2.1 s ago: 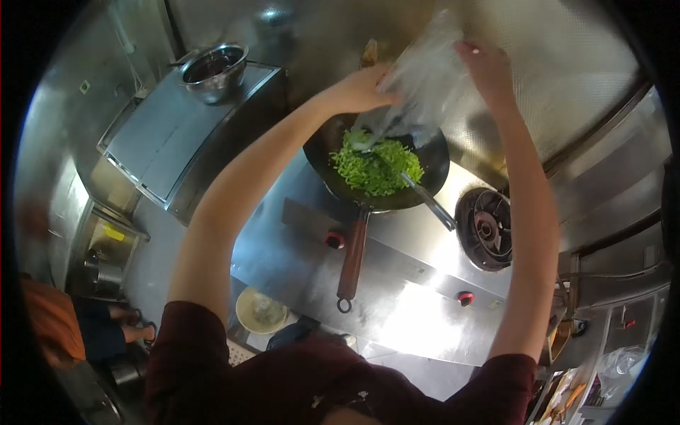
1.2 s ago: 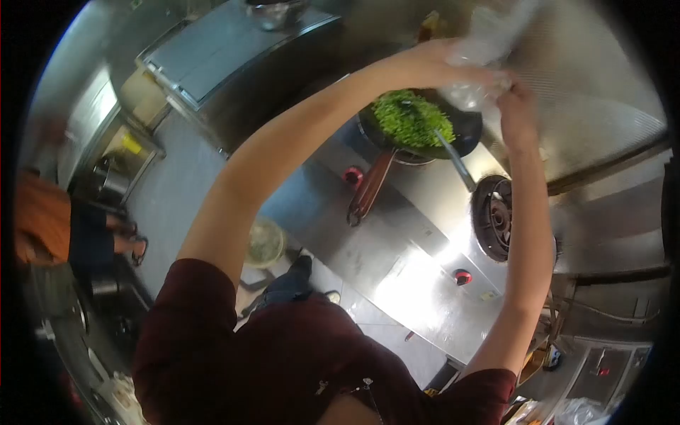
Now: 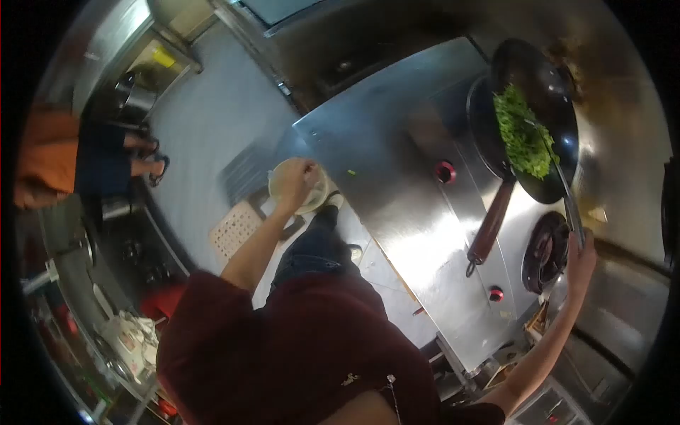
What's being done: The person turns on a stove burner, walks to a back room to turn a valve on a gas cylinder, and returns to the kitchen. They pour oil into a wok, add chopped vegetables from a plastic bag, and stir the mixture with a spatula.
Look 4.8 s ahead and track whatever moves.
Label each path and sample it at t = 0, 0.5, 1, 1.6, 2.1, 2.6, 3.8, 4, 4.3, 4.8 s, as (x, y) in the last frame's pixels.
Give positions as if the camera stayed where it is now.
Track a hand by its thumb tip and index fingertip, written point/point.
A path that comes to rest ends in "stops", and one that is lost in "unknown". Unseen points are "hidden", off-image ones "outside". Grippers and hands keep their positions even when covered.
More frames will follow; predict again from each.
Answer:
long metal spatula: (559, 173) (581, 208) (581, 169) (597, 202) (572, 150) (552, 166) (578, 183) (579, 198) (584, 204) (578, 189)
chopped green vegetables: (522, 133) (527, 134) (534, 121) (545, 131) (542, 128) (526, 118) (536, 130) stops
left hand: (314, 170)/(310, 164) (361, 172)/(362, 168) (354, 171)/(356, 164) (353, 164)/(352, 160) (547, 97)/(549, 88) (327, 138)/(329, 135) (528, 150)/(526, 141) (509, 148)/(510, 136) (504, 145)/(505, 135) (497, 140)/(497, 132)
right hand: (575, 234)/(581, 228) (597, 248)/(603, 242) (602, 194)/(604, 186) (615, 235)/(613, 240) (589, 194)/(595, 194) (575, 207)/(578, 213) (596, 234)/(602, 232) (593, 254)/(599, 253) (590, 259)/(599, 260) (585, 241)/(592, 241)

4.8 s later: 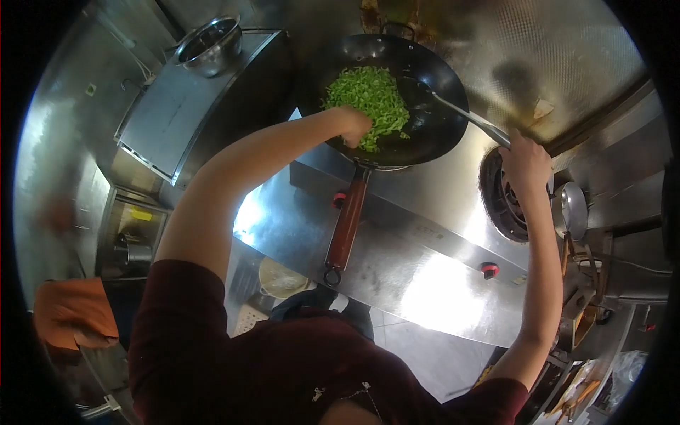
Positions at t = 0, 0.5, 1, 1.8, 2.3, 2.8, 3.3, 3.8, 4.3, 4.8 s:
long metal spatula: (459, 110) (446, 114) (426, 129) (427, 133) (427, 133) (427, 133) (427, 133) (427, 133) (424, 131) (413, 128)
chopped green vegetables: (368, 102) (368, 102) (368, 102) (368, 102) (368, 102) (368, 102) (368, 102) (368, 102) (368, 102) (346, 96)
left hand: (349, 145)/(345, 139) (360, 112)/(356, 110) (381, 98)/(378, 95) (383, 61)/(382, 71) (357, 130)/(356, 123) (402, 68)/(400, 74) (395, 72)/(394, 75) (359, 116)/(363, 112) (356, 76)/(354, 68) (224, 217)/(229, 217)
right hand: (504, 149)/(514, 141) (492, 147)/(493, 143) (452, 188)/(462, 168) (390, 66)/(390, 77) (427, 107)/(430, 107) (408, 71)/(408, 82) (414, 80)/(419, 86) (444, 117)/(448, 118) (441, 173)/(454, 157) (456, 159)/(458, 141)

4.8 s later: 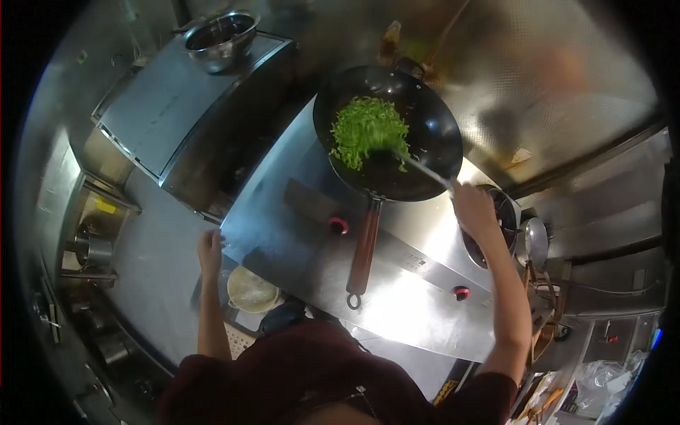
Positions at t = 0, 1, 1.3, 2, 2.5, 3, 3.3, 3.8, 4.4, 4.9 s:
long metal spatula: (421, 168) (463, 175) (458, 147) (460, 176) (471, 169) (433, 131) (403, 112) (442, 158) (420, 169) (426, 182)
chopped green vegetables: (369, 130) (355, 138) (359, 130) (350, 136) (362, 131) (351, 137) (355, 144) (368, 140) (372, 147) (370, 149)
left hand: (218, 229)/(221, 230) (226, 281)/(229, 281) (226, 290)/(228, 289) (227, 286)/(231, 286) (229, 293)/(232, 292) (227, 288)/(230, 287) (228, 291)/(231, 289) (237, 278)/(239, 278) (237, 286)/(239, 285) (238, 288)/(239, 288)
right hand: (458, 202)/(461, 187) (486, 184)/(495, 181) (481, 160)/(497, 162) (483, 172)/(498, 173) (492, 170)/(506, 169) (481, 142)/(486, 138) (457, 128)/(453, 122) (465, 181)/(466, 171) (462, 191)/(458, 177) (486, 215)/(480, 196)

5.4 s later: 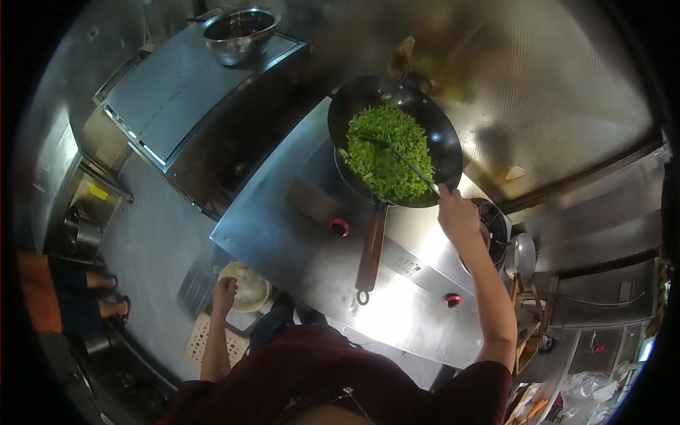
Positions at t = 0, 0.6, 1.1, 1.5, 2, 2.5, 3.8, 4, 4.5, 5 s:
long metal spatula: (411, 167) (450, 191) (456, 193) (434, 157) (434, 159) (440, 154) (460, 178) (441, 190) (440, 178) (436, 140)
left hand: (233, 280)/(234, 279) (241, 277)/(241, 276) (238, 280)/(239, 280) (255, 267)/(256, 265) (254, 263)/(254, 263) (251, 261)/(253, 260) (252, 264)/(253, 264) (255, 261)/(256, 261) (268, 259)/(267, 258) (268, 261)/(267, 259)
right hand: (445, 199)/(447, 186) (481, 216)/(476, 201) (495, 223)/(492, 211) (455, 182)/(454, 170) (467, 187)/(463, 177) (463, 179)/(461, 169) (481, 198)/(480, 190) (484, 219)/(479, 207) (479, 208)/(474, 194) (464, 171)/(461, 166)

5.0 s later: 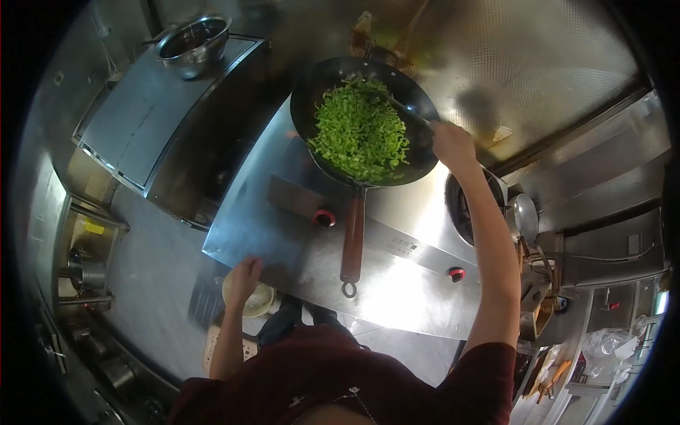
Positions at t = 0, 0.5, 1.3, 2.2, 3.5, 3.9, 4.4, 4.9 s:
long metal spatula: (406, 110) (390, 132) (400, 130) (389, 143) (462, 125) (405, 121) (417, 123) (393, 109)
chopped green vegetables: (359, 130) (356, 134) (360, 130) (358, 129) (352, 122) (339, 122) stops
left hand: (258, 264)/(258, 262) (256, 263)/(255, 262) (264, 260)/(265, 258) (250, 265)/(249, 262) (240, 272)/(241, 272) (234, 274)/(236, 273) (237, 281)/(238, 280) (239, 277)/(240, 275)
right hand: (442, 138)/(438, 134) (436, 159)/(433, 148) (440, 149)/(434, 141) (453, 160)/(457, 156) (495, 133)/(500, 132) (453, 139)/(461, 131) (449, 133)/(461, 125) (437, 125)/(446, 119)

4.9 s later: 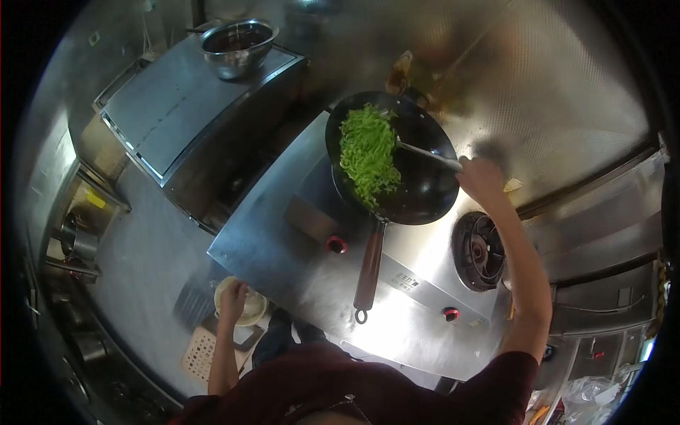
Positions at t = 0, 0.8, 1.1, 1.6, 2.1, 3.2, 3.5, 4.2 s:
long metal spatula: (423, 153) (427, 199) (449, 208) (451, 203) (430, 178) (442, 196) (408, 165) (457, 189)
chopped green vegetables: (369, 152) (381, 178) (388, 171) stops
left hand: (243, 286)/(244, 284) (251, 275)/(251, 274) (264, 270)/(265, 269) (314, 263)/(316, 262) (303, 266)/(304, 266) (335, 259)/(337, 263) (339, 252)/(342, 258) (321, 254)/(326, 258)
right hand: (461, 175)/(469, 170) (478, 224)/(464, 209) (484, 232)/(472, 215) (491, 235)/(481, 217) (466, 211)/(459, 194) (468, 224)/(462, 210) (447, 206)/(439, 190) (482, 214)/(474, 199)

